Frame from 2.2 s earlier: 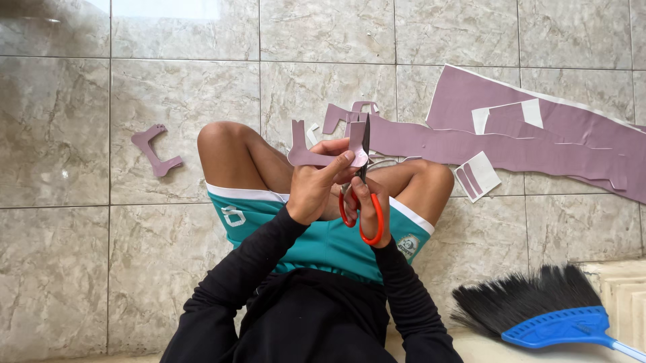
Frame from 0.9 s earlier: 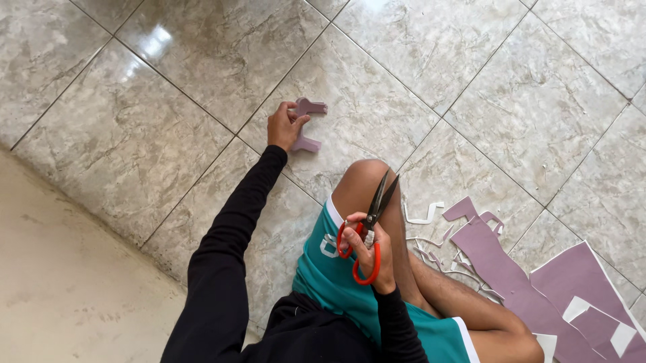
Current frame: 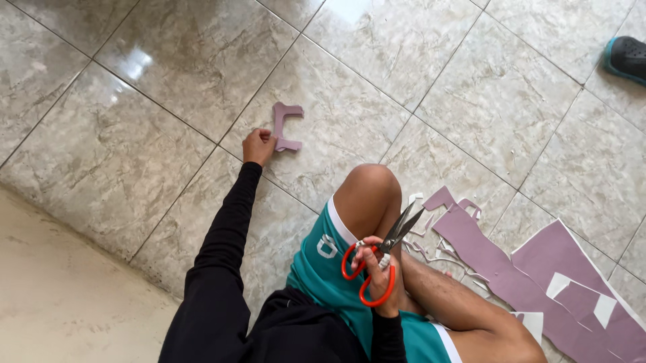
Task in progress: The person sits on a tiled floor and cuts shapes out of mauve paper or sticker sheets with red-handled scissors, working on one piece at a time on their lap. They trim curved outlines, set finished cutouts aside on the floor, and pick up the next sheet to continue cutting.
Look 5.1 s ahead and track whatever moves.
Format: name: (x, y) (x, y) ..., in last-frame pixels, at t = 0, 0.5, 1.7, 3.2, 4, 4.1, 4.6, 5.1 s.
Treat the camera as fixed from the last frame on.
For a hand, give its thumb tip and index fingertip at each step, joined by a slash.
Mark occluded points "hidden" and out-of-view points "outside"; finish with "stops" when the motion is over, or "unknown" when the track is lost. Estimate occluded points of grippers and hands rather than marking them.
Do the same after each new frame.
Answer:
red-handled scissors: (382, 252) (381, 257) (337, 200) (343, 190) (484, 313) (475, 294) (476, 284) (481, 286)
long mauve strip: (510, 282) (510, 282) (510, 282) (510, 282) (531, 304) (525, 301) (551, 313) (567, 303)
left hand: (282, 126)/(272, 121) (282, 123)/(271, 122) (274, 134)/(267, 123) (339, 134)/(335, 130) (446, 229)/(431, 208) (452, 225)/(433, 207) (512, 234)/(503, 226) (517, 232)/(512, 224)
right hand: (369, 249)/(363, 241) (368, 256)/(363, 246) (319, 201)/(319, 192) (338, 194)/(326, 183) (494, 321)/(470, 297) (484, 301)/(461, 280) (486, 285)/(458, 268) (492, 291)/(464, 271)

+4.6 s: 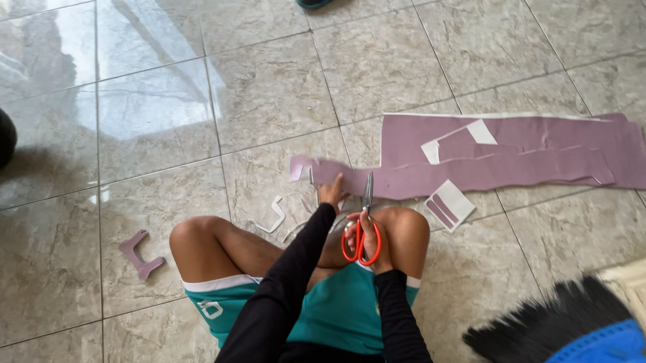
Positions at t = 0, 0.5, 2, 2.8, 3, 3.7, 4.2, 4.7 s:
red-handled scissors: (365, 217) (367, 215) (331, 234) (320, 240) (321, 235) (327, 239) (331, 233) (331, 230)
long mauve strip: (454, 173) (433, 162) (396, 183) (403, 184) stops
mauve piece cut into a C shape: hidden hidden hidden (288, 170) (285, 174) (328, 168) (341, 183) (339, 183)
left hand: (346, 162)/(344, 161) (331, 163)/(331, 159) (312, 205)/(316, 202) (291, 200)/(293, 197) (292, 204)/(294, 200) (303, 194)/(298, 175) (307, 197)/(305, 170) (308, 199)/(307, 171)
right hand: (367, 212)/(349, 218) (372, 212)/(352, 216) (326, 232)/(318, 224) (325, 241)/(309, 246) (319, 237)/(308, 240) (321, 243)/(318, 253) (321, 237)/(321, 236) (322, 234)/(322, 240)

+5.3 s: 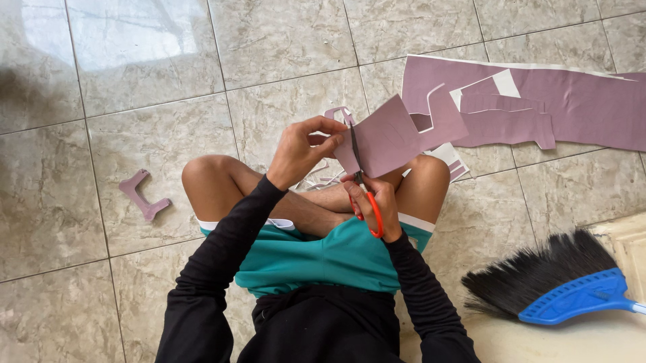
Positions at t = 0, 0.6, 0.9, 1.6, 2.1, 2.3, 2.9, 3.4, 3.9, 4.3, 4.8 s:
red-handled scissors: (360, 178) (360, 181) (354, 181) (350, 187) (350, 188) (348, 191) (341, 190) (329, 185) (318, 191) (321, 192) (312, 186)
mauve piece cut into a C shape: (378, 138) (372, 132) (361, 128) (345, 142) (344, 145) (338, 151) (328, 167) (333, 173) (333, 169) (339, 172) (283, 187)
left hand: (338, 137)/(342, 129) (337, 146)/(338, 139) (337, 153)/(336, 147) (331, 149)/(332, 125) (336, 154)/(333, 129) (329, 142)/(319, 113) (316, 146)/(318, 132) (305, 157)/(305, 147) (302, 169)/(301, 151) (308, 170)/(306, 154) (264, 164)/(277, 151)
right hand: (348, 183)/(343, 184) (352, 183)/(342, 191) (348, 184)/(339, 194) (341, 183)/(340, 199) (343, 187)/(334, 193) (337, 192)/(333, 200) (334, 184)/(323, 190) (326, 186)/(315, 197) (314, 193)/(305, 205) (316, 194)/(309, 208) (313, 191)/(303, 207)

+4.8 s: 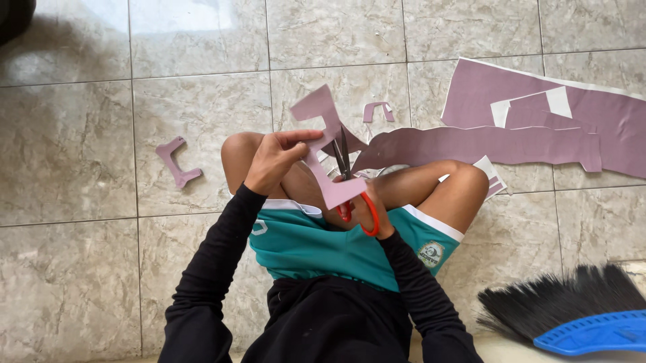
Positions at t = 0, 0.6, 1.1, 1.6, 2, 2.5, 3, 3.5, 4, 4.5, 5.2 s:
red-handled scissors: (348, 177) (358, 181) (368, 186) (370, 184) (398, 166) (383, 175) (371, 180) (372, 180) (375, 181) (375, 180) (382, 181)
mauve piece cut into a C shape: (319, 173) (301, 181) (309, 172) (316, 172) (345, 199) (320, 127) (317, 129) (319, 131) (333, 154) (342, 158) (333, 143)
left hand: (304, 148)/(318, 137) (303, 146)/(320, 140) (338, 147)/(331, 139) (338, 148)/(336, 143) (352, 164)/(351, 157) (352, 134)/(345, 115) (350, 141)/(341, 105) (353, 144)/(345, 110) (357, 154)/(357, 141) (363, 154)/(359, 142) (360, 155)/(361, 135)
right hand: (349, 182)/(335, 197) (352, 185)/(352, 199) (359, 193)/(353, 183) (367, 189)/(356, 197) (382, 169)/(381, 163) (367, 182)/(382, 162) (363, 185)/(356, 169) (360, 185)/(360, 185) (366, 183)/(364, 190) (369, 180)/(368, 202) (373, 186)/(362, 181)

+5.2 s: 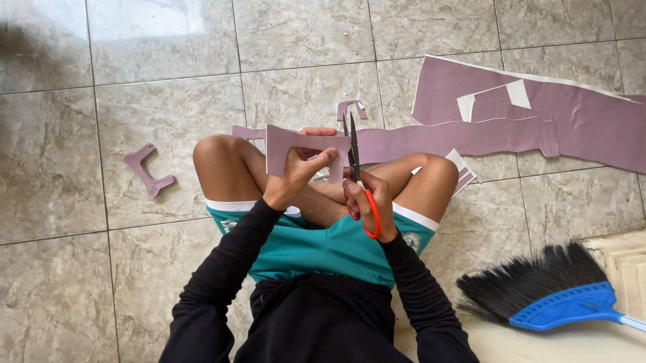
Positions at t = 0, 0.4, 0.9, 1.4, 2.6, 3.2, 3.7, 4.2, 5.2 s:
red-handled scissors: (357, 176) (352, 176) (353, 176) (351, 179) (346, 182) (353, 183) (351, 176) (351, 174) (345, 182)
mauve piece cut into a C shape: (307, 141) (303, 138) (302, 120) (328, 106) (329, 133) (335, 146) (347, 178) (346, 180) (306, 166)
left hand: (333, 152)/(334, 132) (337, 150)/(334, 136) (333, 154)/(324, 132) (324, 150)/(324, 122) (328, 144)/(327, 121) (334, 149)/(318, 125) (334, 152)/(332, 137) (336, 160)/(335, 143) (329, 155)/(323, 133)
right hand: (349, 181)/(338, 178) (342, 180)/(338, 165) (343, 182)/(332, 174) (343, 186)/(335, 187) (337, 188)/(330, 192) (341, 188)/(335, 197) (341, 183)/(326, 172) (339, 183)/(342, 194) (333, 183)/(327, 183)

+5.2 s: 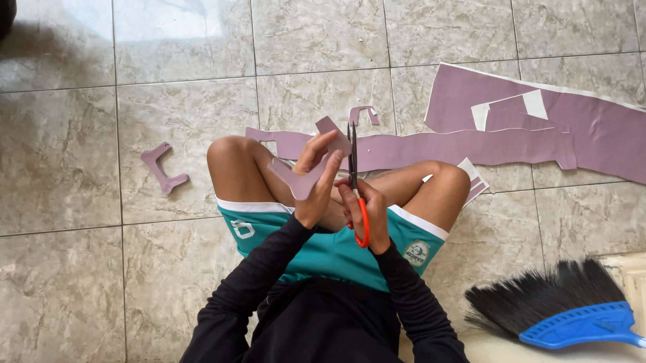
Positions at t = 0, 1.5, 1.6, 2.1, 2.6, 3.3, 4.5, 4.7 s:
red-handled scissors: (354, 187) (362, 188) (363, 188) (365, 187) (348, 179) (265, 219) (329, 209) (343, 206)
mauve piece cut into a C shape: (317, 169) (319, 162) (319, 163) (325, 166) (286, 162) (145, 172) (157, 168) (157, 168)
left hand: (340, 159)/(335, 137) (340, 159)/(342, 147) (340, 161)/(342, 148) (347, 159)/(348, 146) (301, 167)/(293, 153) (152, 159)/(149, 165) (288, 136)/(288, 141) (302, 141)/(296, 138)
right hand: (343, 187)/(336, 188) (356, 191)/(340, 187) (358, 190)/(340, 189) (359, 186)/(345, 196) (344, 177)/(333, 186) (255, 227)/(259, 233) (315, 209)/(319, 215) (332, 208)/(335, 215)

